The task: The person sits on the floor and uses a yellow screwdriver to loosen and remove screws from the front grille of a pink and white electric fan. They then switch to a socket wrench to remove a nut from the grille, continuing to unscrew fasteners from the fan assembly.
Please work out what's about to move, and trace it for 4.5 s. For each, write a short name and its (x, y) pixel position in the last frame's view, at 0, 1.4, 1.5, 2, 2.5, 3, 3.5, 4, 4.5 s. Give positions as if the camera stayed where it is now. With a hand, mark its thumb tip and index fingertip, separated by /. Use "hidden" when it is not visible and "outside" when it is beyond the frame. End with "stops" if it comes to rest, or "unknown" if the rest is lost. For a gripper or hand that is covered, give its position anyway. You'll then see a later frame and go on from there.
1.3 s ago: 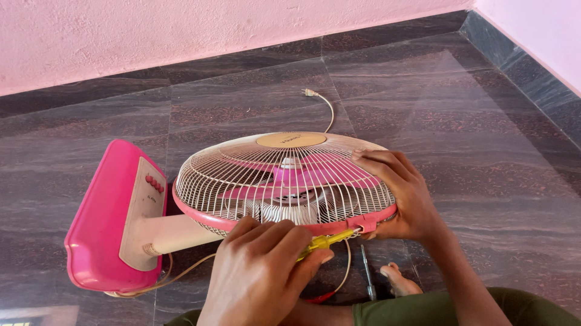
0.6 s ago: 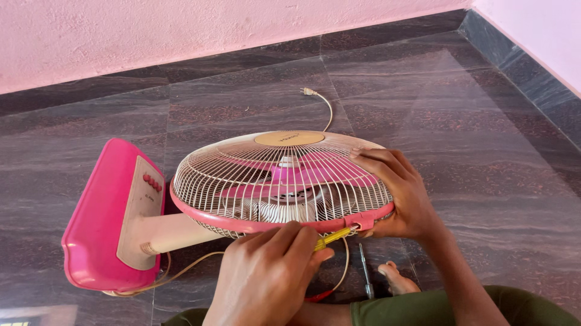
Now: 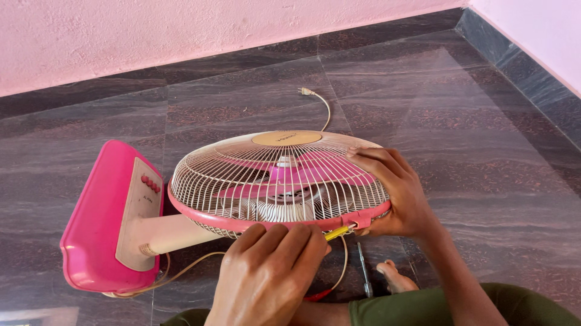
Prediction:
yellow screwdriver: (330, 235) (329, 228) (329, 228) (325, 229) (325, 233) (322, 238) (329, 233) (326, 230) (317, 228)
left hand: (323, 253)/(312, 237) (310, 252)/(315, 228) (309, 252)/(314, 228) (303, 251)/(310, 225) (319, 252)/(311, 225) (326, 257)/(306, 242) (328, 242)/(304, 237) (303, 235)/(297, 231) (296, 241)/(292, 227)
right hand: (348, 236)/(350, 156) (346, 236)/(351, 156) (346, 236)/(351, 156) (346, 235)/(352, 156) (346, 235)/(351, 158) (345, 234)/(349, 158) (340, 232)/(348, 156) stops

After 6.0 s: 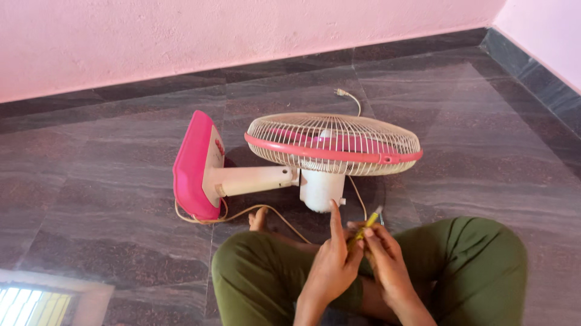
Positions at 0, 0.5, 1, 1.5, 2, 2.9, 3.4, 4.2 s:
pink and white electric fan: (304, 161) (312, 159) (313, 163) (313, 162) (318, 149) (306, 106) (269, 101) (247, 113)
yellow screwdriver: (365, 227) (366, 201) (363, 198) (361, 194) (365, 198) (354, 149) (323, 121) (286, 100)
left hand: (359, 243)/(330, 200) (289, 185)/(285, 156) (280, 182)/(284, 165) (284, 183)/(285, 166) (289, 179)/(287, 161) (298, 163)/(284, 145) (292, 151)/(274, 139) (296, 143)/(278, 133)
right hand: (370, 230)/(357, 227) (370, 180)/(365, 186) (360, 172)/(355, 173) (359, 173)/(351, 175) (367, 169)/(359, 169) (340, 111)/(339, 118) (301, 87)/(299, 96) (266, 94)/(280, 70)

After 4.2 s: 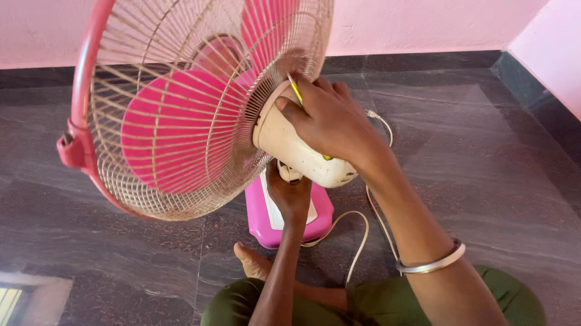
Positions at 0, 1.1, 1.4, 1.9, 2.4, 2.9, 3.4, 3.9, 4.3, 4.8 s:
pink and white electric fan: (250, 127) (269, 136) (273, 139) (282, 145) (305, 135) (296, 139) (292, 142) (277, 134) stops
yellow screwdriver: (307, 113) (387, 104) (388, 158) (394, 131) (398, 97) (409, 126) (412, 141) (391, 92) (396, 105) (407, 117)
left hand: (311, 165)/(289, 152) (135, 199)/(143, 157) (146, 227)/(168, 184) (249, 251)/(195, 211) (345, 249)/(262, 238) (247, 231)/(198, 177) (211, 246)/(179, 197) (331, 194)/(300, 167) (335, 180)/(317, 162) (341, 182)/(321, 171)
right hand: (282, 105)/(299, 73) (369, 107)/(356, 96) (377, 148)/(380, 117) (379, 125)/(380, 93) (387, 99)/(376, 76) (400, 122)/(389, 102) (403, 135)/(395, 115) (379, 92)/(365, 83) (383, 102)/(360, 97) (392, 112)/(370, 106)

